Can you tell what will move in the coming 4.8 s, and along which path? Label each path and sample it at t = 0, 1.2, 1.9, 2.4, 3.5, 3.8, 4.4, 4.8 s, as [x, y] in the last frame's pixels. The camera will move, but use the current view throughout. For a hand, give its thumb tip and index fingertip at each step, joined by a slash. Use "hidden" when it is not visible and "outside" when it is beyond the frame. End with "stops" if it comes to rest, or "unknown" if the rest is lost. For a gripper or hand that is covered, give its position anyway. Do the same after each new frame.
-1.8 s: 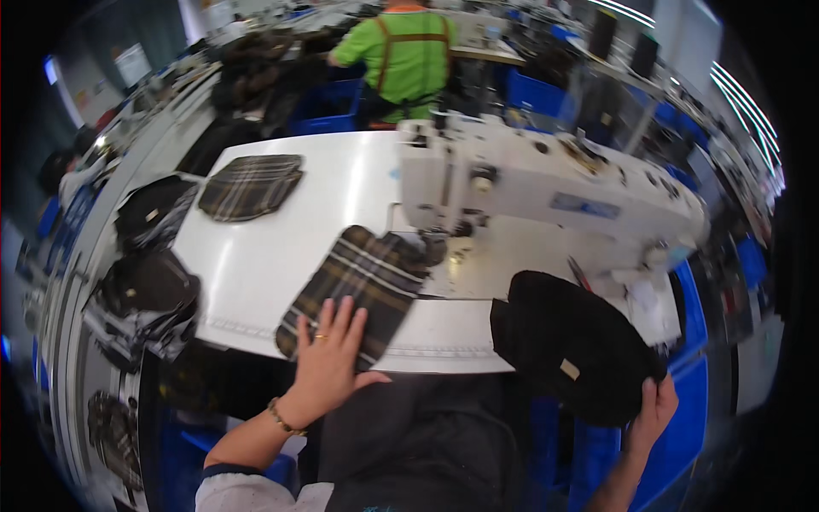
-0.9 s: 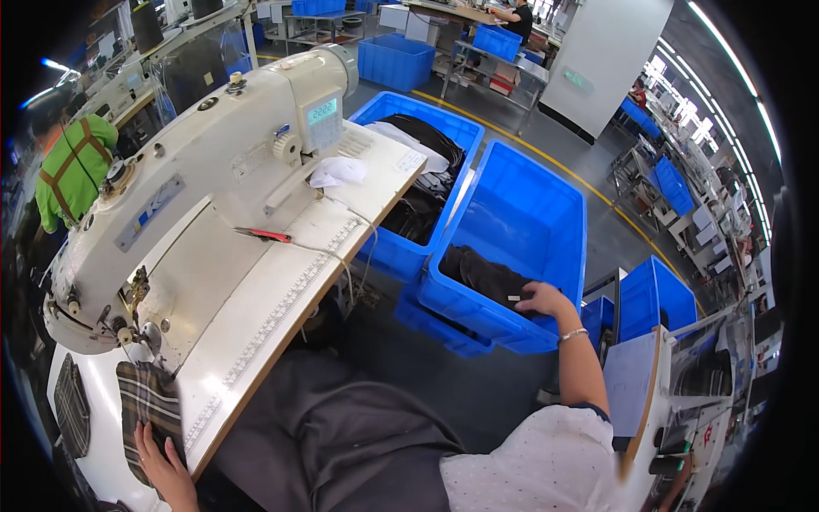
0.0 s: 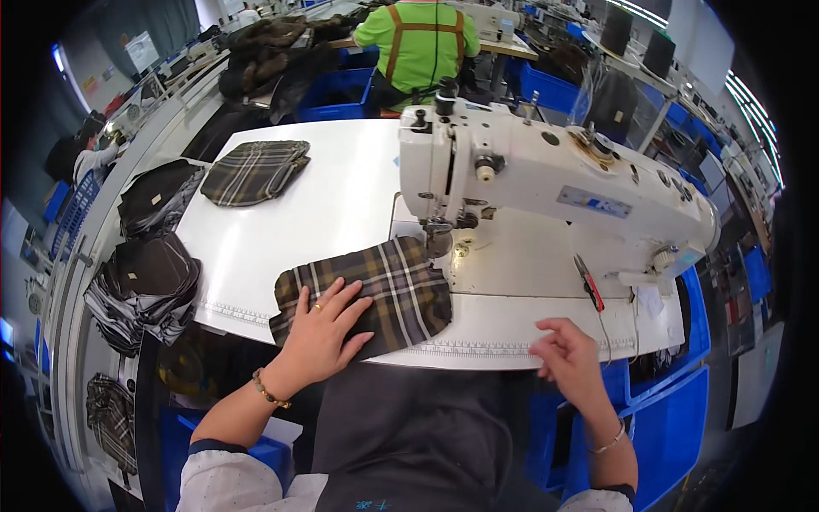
plaid fabric panel: [365, 300] [329, 294] [327, 286] [396, 302] [363, 301] [407, 284] hidden hidden
dark brown fabric panel with gold tag: [154, 266] [135, 272] [97, 261] [280, 317] [343, 349] [370, 310] [365, 296] [366, 300]
left hand: [364, 335]/[364, 298] [178, 273]/[187, 267] [84, 227]/[82, 223] [367, 258]/[346, 249] [345, 349]/[337, 350] [404, 309]/[402, 304] [409, 305]/[397, 304] [418, 308]/[413, 300]
right hand: [537, 347]/[540, 330] [414, 280]/[404, 275] [408, 273]/[399, 267] [407, 287]/[395, 274] [416, 325]/[425, 321] [431, 311]/[439, 308] stops

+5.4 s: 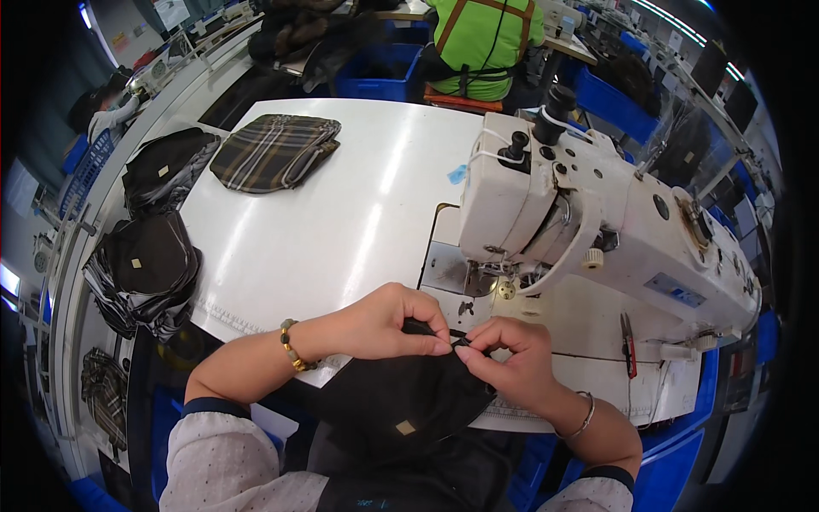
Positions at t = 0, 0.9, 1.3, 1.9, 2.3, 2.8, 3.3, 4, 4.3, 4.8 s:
dark brown fabric panel with gold tag: [394, 397] [386, 381] [392, 378] [346, 357] [363, 312] [373, 290] [377, 289] [370, 254] stops
left hand: [441, 353]/[442, 347] [427, 315]/[424, 311] [429, 309]/[424, 311] [439, 305]/[431, 296] [453, 271]/[452, 260] [451, 248]/[478, 231] [439, 246]/[455, 220] [429, 298]/[448, 283] [436, 283]/[448, 276] [442, 297]/[458, 285]
right hand: [464, 353]/[472, 352] [458, 354]/[469, 355] [457, 348]/[474, 344] [454, 355]/[439, 341] [456, 328]/[461, 329] [471, 310]/[465, 299] [476, 314]/[463, 285] [462, 322]/[451, 293] [466, 341]/[449, 316] [467, 339]/[453, 314]

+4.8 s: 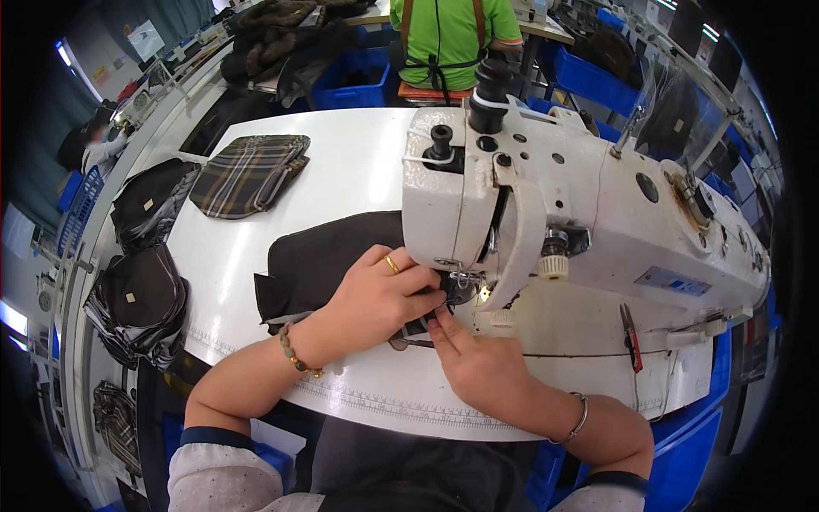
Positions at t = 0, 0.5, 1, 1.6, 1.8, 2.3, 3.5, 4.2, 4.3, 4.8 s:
plaid fabric panel: hidden hidden hidden hidden [349, 388] [363, 394] [367, 401] hidden hidden hidden
dark brown fabric panel with gold tag: [346, 269] [348, 269] [348, 263] [358, 270] [365, 295] [369, 303] [376, 292] [381, 302] [382, 298] [380, 265]
left hand: [420, 308]/[436, 294] [421, 323]/[430, 308] [430, 309]/[440, 289] [409, 317]/[428, 290] [415, 324]/[435, 298] [423, 321]/[437, 299] [422, 343]/[445, 300] [405, 369]/[429, 340] [407, 364]/[429, 336] [424, 320]/[437, 301]
right hand: [453, 347]/[436, 323] [451, 355]/[439, 328] [455, 343]/[444, 311] [423, 364]/[429, 324] [417, 379]/[428, 329] [418, 380]/[435, 331] [447, 361]/[441, 340] [433, 387]/[435, 375] [434, 387]/[433, 371] [448, 356]/[443, 334]

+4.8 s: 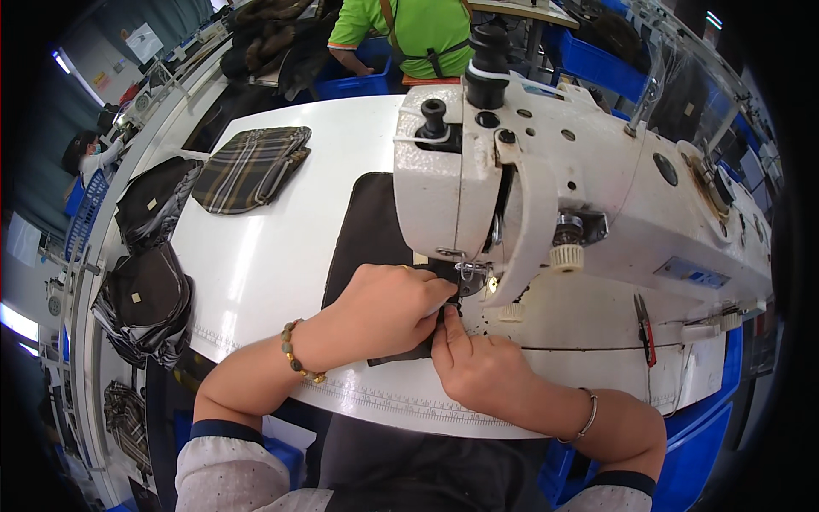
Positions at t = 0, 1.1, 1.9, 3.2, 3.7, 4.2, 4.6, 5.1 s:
dark brown fabric panel with gold tag: [384, 256] [385, 240] [382, 223] [383, 222] [382, 217] [376, 218] [372, 223] [371, 236]
left hand: [431, 313]/[444, 293] [425, 317]/[446, 305] [432, 299]/[438, 291] [422, 313]/[436, 302] [433, 301]/[438, 290] [441, 282]/[445, 275] [423, 302]/[440, 288] [428, 310]/[437, 295]
right hand: [457, 350]/[451, 328] [458, 357]/[452, 336] [449, 352]/[432, 328] [447, 348]/[447, 326] [461, 338]/[449, 314] [463, 337]/[453, 315] [462, 337]/[448, 312] [454, 343]/[442, 323]

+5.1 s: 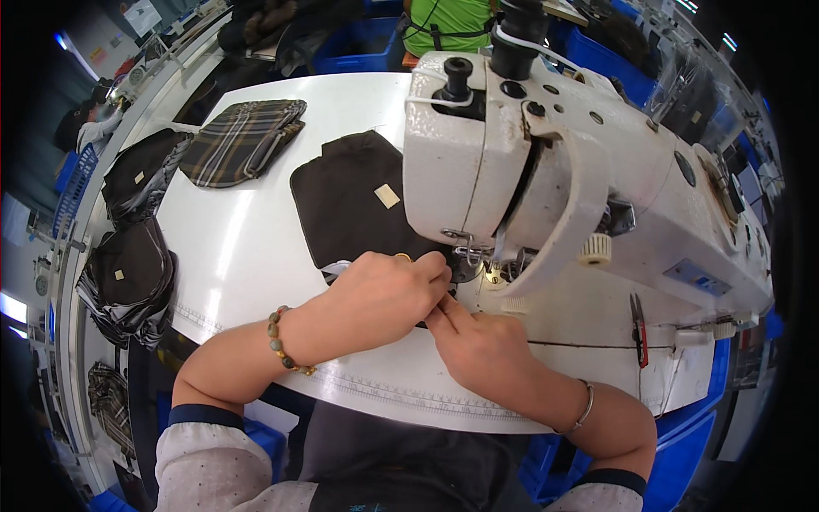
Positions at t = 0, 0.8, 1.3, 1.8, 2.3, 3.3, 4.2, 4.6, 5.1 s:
dark brown fabric panel with gold tag: [365, 215] [360, 220] [349, 239] [345, 224] [338, 371] [334, 369] [350, 369] [353, 381] [373, 378]
left hand: [421, 296]/[431, 280] [408, 309]/[431, 287] [421, 320]/[436, 300] [420, 283]/[437, 264] [385, 311]/[382, 274] [404, 318]/[392, 300] [416, 306]/[399, 296] [406, 335]/[420, 302] [414, 335]/[414, 312]
right hand: [446, 332]/[434, 309] [443, 348]/[428, 318] [447, 353]/[434, 326] [447, 321]/[446, 298] [420, 355]/[439, 314] [426, 359]/[452, 344] [432, 348]/[459, 335] [430, 349]/[448, 348] [437, 341]/[458, 347]

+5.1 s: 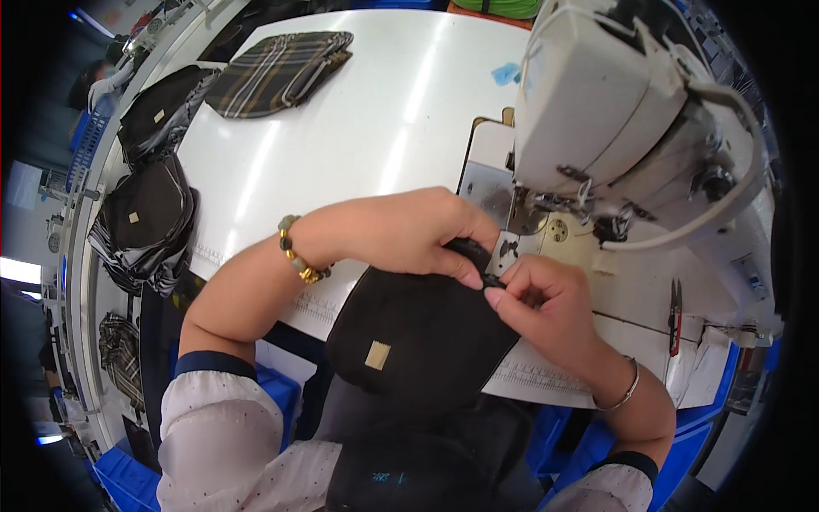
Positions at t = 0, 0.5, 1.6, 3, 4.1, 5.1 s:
dark brown fabric panel with gold tag: [420, 333] [421, 330] [384, 310] [403, 176] [395, 205] [423, 251]
left hand: [470, 287]/[472, 262] [473, 283]/[480, 273] [458, 293]/[453, 287] [495, 218]/[498, 195] [471, 234]/[490, 209] [413, 373]/[420, 351]
right hand: [492, 296]/[514, 306] [495, 291]/[520, 303] [500, 299]/[487, 286] [518, 258]/[514, 228] [513, 264]/[512, 234] [480, 355]/[472, 344]

